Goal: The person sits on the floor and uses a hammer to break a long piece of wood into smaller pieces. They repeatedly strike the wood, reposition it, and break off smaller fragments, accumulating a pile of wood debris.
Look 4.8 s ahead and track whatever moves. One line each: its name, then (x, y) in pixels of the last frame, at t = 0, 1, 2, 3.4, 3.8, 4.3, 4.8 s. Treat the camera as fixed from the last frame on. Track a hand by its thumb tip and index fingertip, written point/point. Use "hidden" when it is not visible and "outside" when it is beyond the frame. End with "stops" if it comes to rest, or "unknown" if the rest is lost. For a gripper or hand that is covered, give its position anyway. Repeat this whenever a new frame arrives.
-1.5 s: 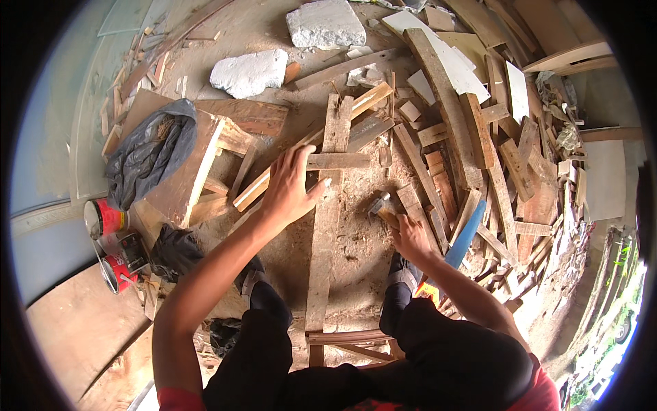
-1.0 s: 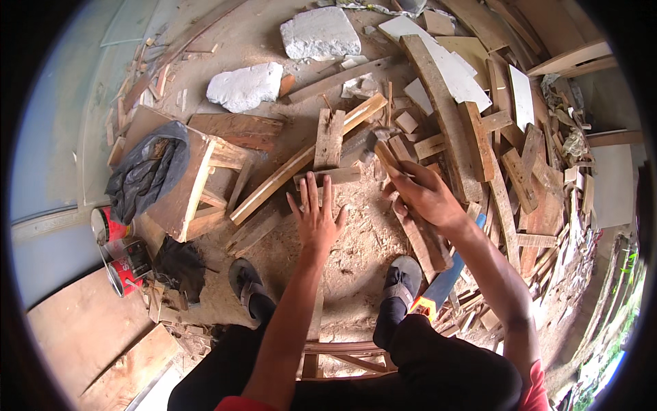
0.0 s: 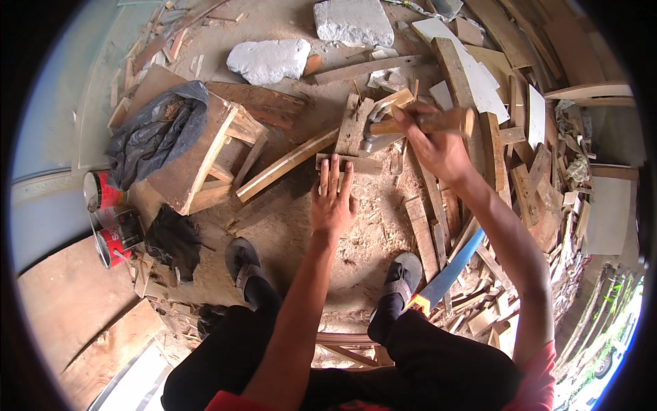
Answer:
claw hammer with wooden handle: (406, 125) (369, 88) (364, 85) (381, 92) (374, 87) stops
right hand: (396, 129)/(391, 122) (356, 15)/(362, 31) (351, 17)/(357, 33) (370, 39)/(374, 51) (382, 4)/(382, 26) (368, 13)/(372, 29) (378, 13)/(376, 30)

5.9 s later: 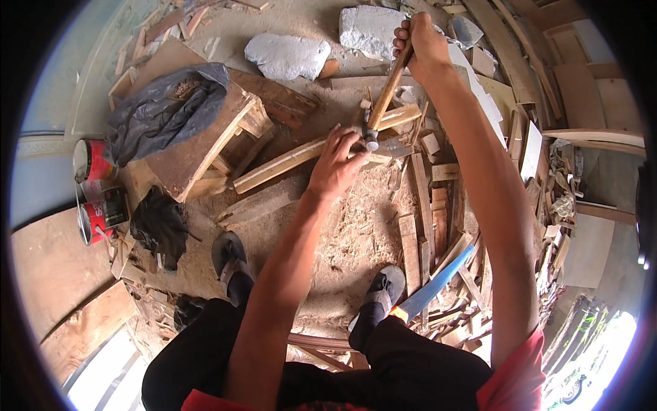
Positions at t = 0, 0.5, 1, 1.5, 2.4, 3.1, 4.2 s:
claw hammer with wooden handle: (388, 92) (385, 90) (393, 93) (399, 93) (396, 100) (411, 96) (402, 78)
long weathered wooden plank: (320, 231) (320, 231) (320, 231) (325, 222) (324, 216) (333, 213) (358, 157)
short wooden block: (366, 155) (364, 142) (368, 137) (368, 137) (368, 137) (368, 137) (370, 124)
left hand: (361, 160)/(369, 150) (350, 148)/(349, 125) (361, 148)/(328, 114) (355, 196)/(332, 173) (358, 200)/(335, 174) (359, 198)/(338, 174) (377, 138)/(351, 106)
right hand: (411, 20)/(403, 27) (418, 19)/(407, 26) (431, 16)/(414, 26) (436, 21)/(430, 36) (457, 45)/(442, 57) (452, 26)/(447, 38) (432, 10)/(433, 18)

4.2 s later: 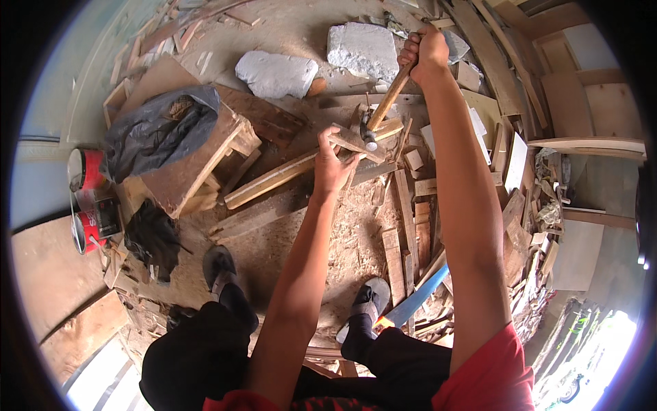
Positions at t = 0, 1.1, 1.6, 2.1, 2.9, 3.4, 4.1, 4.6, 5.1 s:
claw hammer with wooden handle: (388, 100) (390, 97) (378, 103) (379, 105) (484, 202) hidden hidden outside (439, 389)
long weathered wooden plank: (346, 175) (346, 175) (324, 207) (324, 219) (318, 197) (311, 249) stops
short wooden block: (357, 145) (359, 136) (408, 118) stops
left hand: (364, 156)/(340, 126) (360, 146)/(331, 116) (338, 217)/(309, 196) (342, 217)/(314, 199) (312, 172)/(312, 162) (446, 326)/(453, 271) outside/(255, 391) (280, 346)/(268, 312) (151, 141)/(132, 134)
right hand: (420, 32)/(421, 41) (432, 31)/(427, 43) (431, 37)/(412, 48) (432, 40)/(410, 48) (636, 226)/(603, 237) unknown

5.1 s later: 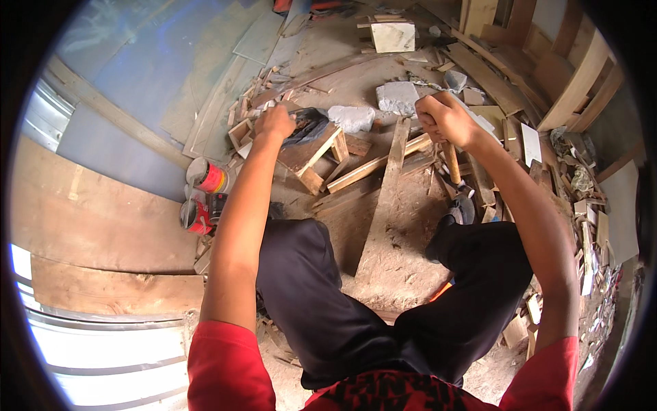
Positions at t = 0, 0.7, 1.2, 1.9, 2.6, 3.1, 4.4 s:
claw hammer with wooden handle: (452, 164) (457, 141) (443, 168) (449, 197) (451, 174) (451, 177) (428, 136)
long weathered wooden plank: (385, 200) (385, 200) (398, 173) (403, 164) (413, 172) (412, 177) (403, 193)
left hand: (300, 122)/(286, 122) (371, 133)/(361, 123) (396, 198)/(380, 186) (409, 139)/(393, 130) (417, 172)/(403, 153) (420, 171)/(401, 165) (409, 212)/(393, 200)
right hand: (421, 103)/(439, 119) (435, 81)/(441, 104) (451, 156)/(448, 170) (457, 210)/(461, 215) (456, 195)/(460, 194) (456, 197)/(459, 200) (419, 107)/(423, 115)

